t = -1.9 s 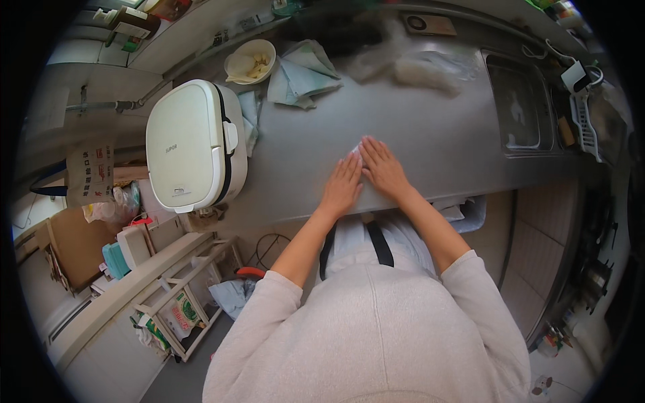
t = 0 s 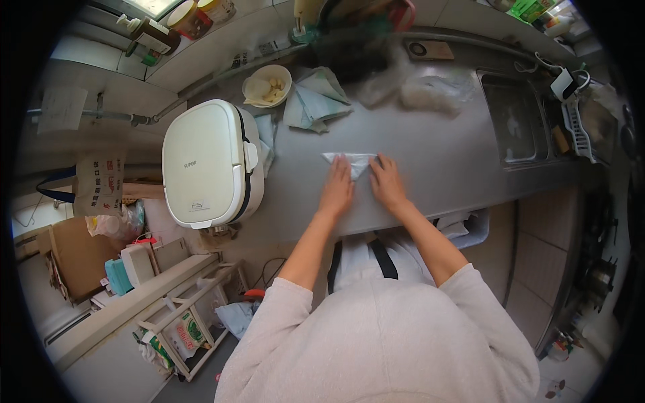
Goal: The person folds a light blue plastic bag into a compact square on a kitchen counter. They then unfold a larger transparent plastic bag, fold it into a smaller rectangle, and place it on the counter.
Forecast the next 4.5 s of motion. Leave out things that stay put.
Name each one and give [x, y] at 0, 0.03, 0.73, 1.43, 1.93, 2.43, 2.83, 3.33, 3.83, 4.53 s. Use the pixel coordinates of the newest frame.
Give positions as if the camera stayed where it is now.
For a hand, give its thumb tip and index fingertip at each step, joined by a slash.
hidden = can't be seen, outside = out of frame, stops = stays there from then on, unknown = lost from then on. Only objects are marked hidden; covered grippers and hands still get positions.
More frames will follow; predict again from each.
light blue plastic bag folded into a triangle: [352, 163] [344, 159] [296, 154] stops
large transparent plastic bag: [434, 94] [434, 94] [409, 110] [409, 172] [404, 171] [397, 171] [418, 189] [407, 181] [410, 173] [430, 170]
left hand: [350, 182]/[345, 161] [346, 179]/[340, 158] [385, 158]/[371, 144] [344, 152]/[340, 147] [319, 146]/[330, 147] [320, 145]/[332, 152] [351, 155]/[352, 176] [345, 192]/[341, 208] [342, 202]/[346, 205] [333, 206]/[337, 207]
right hand: [368, 176]/[368, 159] [364, 176]/[363, 158] [409, 150]/[404, 138] [450, 148]/[447, 147] [463, 152]/[472, 141] [463, 165]/[463, 165] [437, 134]/[447, 126] [393, 98]/[399, 98] [486, 172]/[488, 173] [507, 168]/[501, 168]

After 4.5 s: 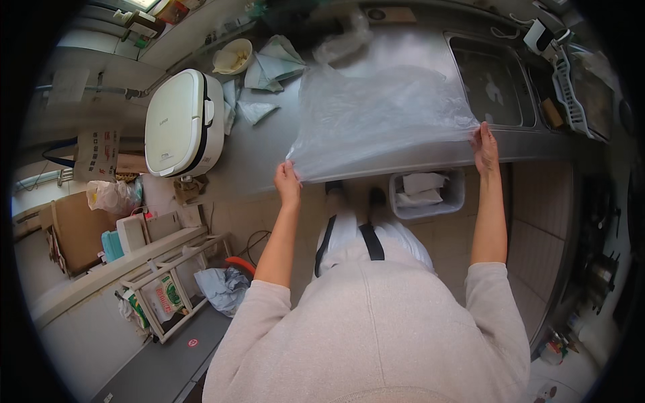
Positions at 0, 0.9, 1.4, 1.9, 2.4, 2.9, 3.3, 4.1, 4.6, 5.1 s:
large transparent plastic bag: [381, 119] [367, 147] [352, 133] [368, 135] [376, 128] [377, 128] [373, 123] [372, 118] [372, 114] [374, 121]
crumpled grayish plastic bag: [343, 42] [343, 42] [343, 42] [343, 42] [343, 42] [343, 42] [343, 42] [358, 45] [357, 27] [357, 27]
left hand: [289, 161]/[295, 163] [309, 90]/[309, 94] [294, 82]/[296, 81] [274, 92]/[285, 100] [278, 87]/[290, 98] [285, 86]/[293, 96] [286, 79]/[281, 77] unknown
right hand: [481, 126]/[474, 127] [446, 121]/[429, 124] [429, 101]/[407, 114] [458, 94]/[462, 91] [465, 83]/[462, 87] [469, 82]/[469, 81] [458, 78]/[452, 84] [391, 68]/[384, 58] [349, 68]/[344, 53] [457, 146]/[470, 131]

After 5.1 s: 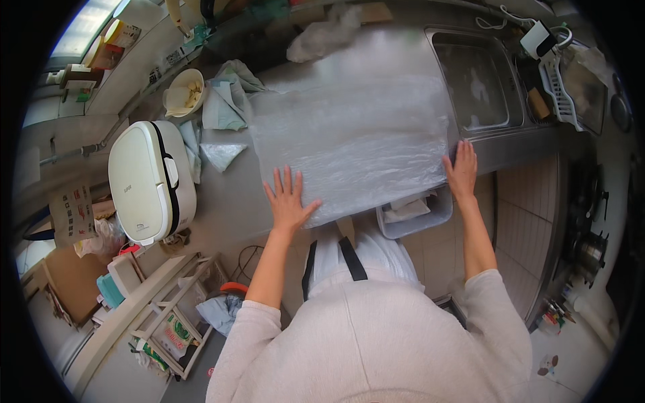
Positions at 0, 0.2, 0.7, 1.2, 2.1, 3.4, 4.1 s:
large transparent plastic bag: [353, 143] [352, 147] [359, 140] [359, 138] [360, 134] [370, 144] [363, 136]
right hand: [443, 158]/[456, 141] [444, 175]/[450, 168] [455, 157]/[460, 153] [342, 151]/[337, 128] [331, 176]/[326, 156] [454, 61]/[429, 81] [440, 60]/[435, 66]

